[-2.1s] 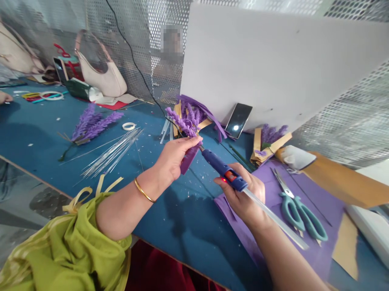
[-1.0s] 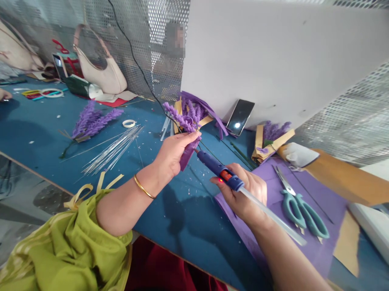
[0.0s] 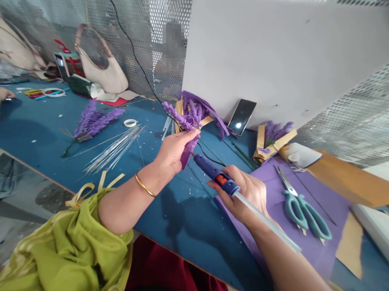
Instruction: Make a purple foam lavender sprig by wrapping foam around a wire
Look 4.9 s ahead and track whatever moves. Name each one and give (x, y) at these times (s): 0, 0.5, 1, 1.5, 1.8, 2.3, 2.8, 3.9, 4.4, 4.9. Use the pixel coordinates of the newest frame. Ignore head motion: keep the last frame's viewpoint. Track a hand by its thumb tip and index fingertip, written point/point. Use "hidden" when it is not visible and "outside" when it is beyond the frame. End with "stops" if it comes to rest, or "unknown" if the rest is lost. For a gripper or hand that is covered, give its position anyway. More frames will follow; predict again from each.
purple foam lavender sprig on wire: (181, 121) (181, 121) (180, 120) (187, 125) (202, 137) (224, 159) (231, 157) (227, 161) (234, 160) (230, 159)
blue hot glue gun: (217, 175) (214, 177) (218, 178) (251, 152) (236, 164) hidden hidden hidden (227, 160) (227, 160)
left hand: (200, 129)/(200, 133) (199, 129)/(199, 132) (201, 126)/(196, 133) (204, 133)/(203, 138) (219, 147)/(217, 149) (240, 177)/(238, 177) (239, 180)/(231, 187) (232, 185)/(233, 188) (233, 187)/(234, 192) (234, 190)/(229, 195)
right hand: (213, 178)/(222, 180) (211, 180)/(221, 183) (215, 183)/(225, 184) (250, 152)/(240, 160) (229, 164)/(232, 171) (229, 167)/(222, 169) (229, 170)/(230, 172) (228, 169)/(224, 169) (232, 171)/(232, 170) (222, 172)/(234, 171)

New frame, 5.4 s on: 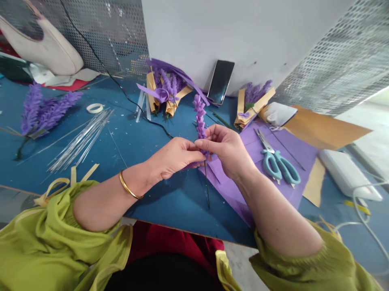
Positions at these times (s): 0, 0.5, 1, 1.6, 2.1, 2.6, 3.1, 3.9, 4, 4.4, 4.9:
purple foam lavender sprig on wire: (201, 128) (200, 129) (205, 126) (206, 124) (205, 124) (206, 123) (178, 111) (164, 104) (159, 102) (154, 98) (143, 93)
blue hot glue gun: (199, 128) (199, 128) (199, 128) (199, 128) (199, 128) (201, 131) (203, 133) (229, 111) (229, 111) (229, 108) (200, 135)
left hand: (207, 157)/(209, 163) (211, 153)/(211, 159) (211, 155)/(210, 161) (207, 154)/(208, 159) (208, 157)/(206, 163) (210, 154)/(210, 156) (193, 123)/(191, 125) (181, 113)/(179, 117) (178, 111)/(176, 115) (173, 107)/(171, 110) (169, 101)/(168, 104)
right hand: (194, 140)/(206, 139) (204, 139)/(198, 136) (206, 138)/(206, 138) (201, 141)/(206, 138) (197, 141)/(207, 139) (196, 139)/(208, 138) (203, 135)/(214, 152) (213, 129)/(216, 124) (213, 127)/(215, 119) (237, 112)/(223, 114) (192, 147)/(195, 142)

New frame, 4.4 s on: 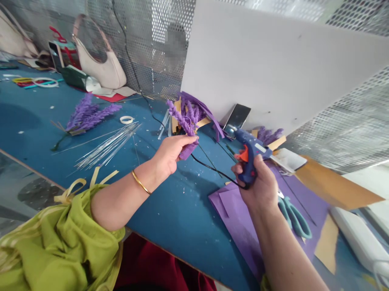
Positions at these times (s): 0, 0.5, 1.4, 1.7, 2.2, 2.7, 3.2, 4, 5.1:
purple foam lavender sprig on wire: (186, 126) (179, 121) (181, 121) (181, 121) (179, 119) (177, 119) (176, 119) stops
blue hot glue gun: (250, 150) (222, 167) (222, 168) (222, 167) (219, 169) (215, 172) (210, 174) (213, 174) (210, 173)
left hand: (200, 137)/(197, 138) (199, 132)/(196, 134) (204, 133)/(200, 136) (205, 133)/(199, 137) (202, 132)/(198, 135) (199, 130)/(195, 135) (197, 129)/(193, 133) (195, 128)/(192, 133) (191, 127)/(189, 130)
right hand: (257, 154)/(242, 152) (211, 176)/(214, 171) (212, 174)/(220, 174) (211, 173)/(220, 174) (208, 176)/(218, 177) (205, 178)/(215, 179) (201, 181)/(211, 180) (205, 179)/(213, 180) (201, 180)/(211, 180)

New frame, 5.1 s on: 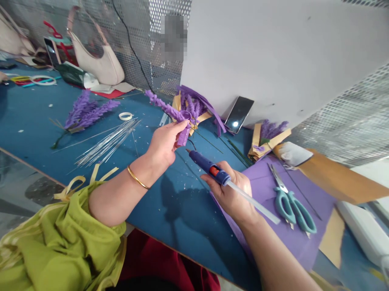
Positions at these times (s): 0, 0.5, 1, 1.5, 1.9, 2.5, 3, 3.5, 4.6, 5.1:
purple foam lavender sprig on wire: (172, 112) (176, 112) (217, 148) (230, 146) (229, 149) (228, 149) (235, 149) (236, 149) (236, 144) (239, 145)
blue hot glue gun: (210, 168) (225, 162) (217, 156) stops
left hand: (191, 121)/(188, 124) (195, 123)/(193, 125) (230, 167)/(231, 164) (233, 174)/(225, 171) (230, 175)/(229, 173) (224, 177)/(223, 162) (222, 166)/(230, 172) (222, 171)/(223, 177) (229, 173)/(225, 170) (226, 168)/(229, 170)
right hand: (201, 175)/(212, 175) (221, 157)/(221, 166) (229, 157)/(219, 159) (226, 165)/(224, 163) (223, 164)/(226, 164) (217, 163)/(228, 166) (221, 161)/(230, 165) (222, 160)/(233, 165) (229, 167)/(225, 158) (226, 165)/(231, 162)

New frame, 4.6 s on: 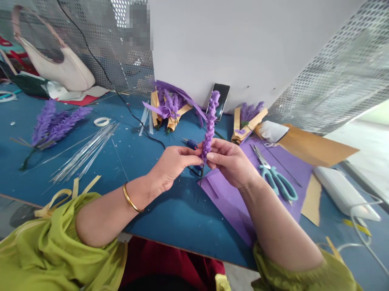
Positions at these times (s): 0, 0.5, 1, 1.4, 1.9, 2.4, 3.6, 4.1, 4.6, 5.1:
left hand: (208, 161)/(205, 159) (204, 157)/(208, 158) (209, 164)/(209, 163) (210, 162)/(208, 161) (206, 162)/(206, 163) (204, 159)/(206, 161) (209, 162)/(208, 160) (208, 160)/(209, 160) (207, 163)/(207, 167) (209, 161)/(212, 165)
right hand: (205, 155)/(202, 148) (203, 154)/(208, 150) (198, 152)/(210, 151) (196, 152)/(209, 151) (204, 151)/(201, 146) (204, 151)/(208, 148) (205, 151)/(204, 147) (205, 150)/(211, 146) (199, 151)/(211, 149) (207, 149)/(206, 149)

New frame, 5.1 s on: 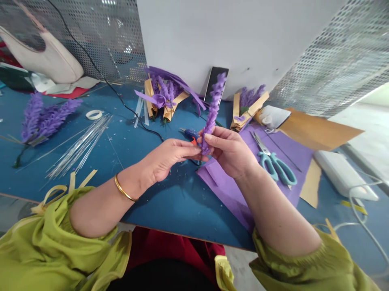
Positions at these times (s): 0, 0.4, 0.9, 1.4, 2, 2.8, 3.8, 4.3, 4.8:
purple foam lavender sprig on wire: (212, 118) (219, 114) (219, 111) (219, 117) (220, 119) (214, 118) (228, 111) (191, 95) (181, 90)
left hand: (206, 148)/(209, 152) (206, 144)/(207, 146) (207, 152)/(206, 151) (212, 147)/(209, 155) (209, 141)/(213, 151) (200, 130)/(206, 152) (212, 154)/(207, 156) (192, 134)/(187, 135) (186, 131)/(177, 132)
right hand: (203, 135)/(202, 136) (204, 132)/(211, 136) (198, 134)/(211, 138) (201, 131)/(212, 138) (205, 128)/(214, 138) (207, 127)/(202, 130) (225, 114)/(221, 119) (239, 108)/(227, 118) (220, 119)/(218, 125)

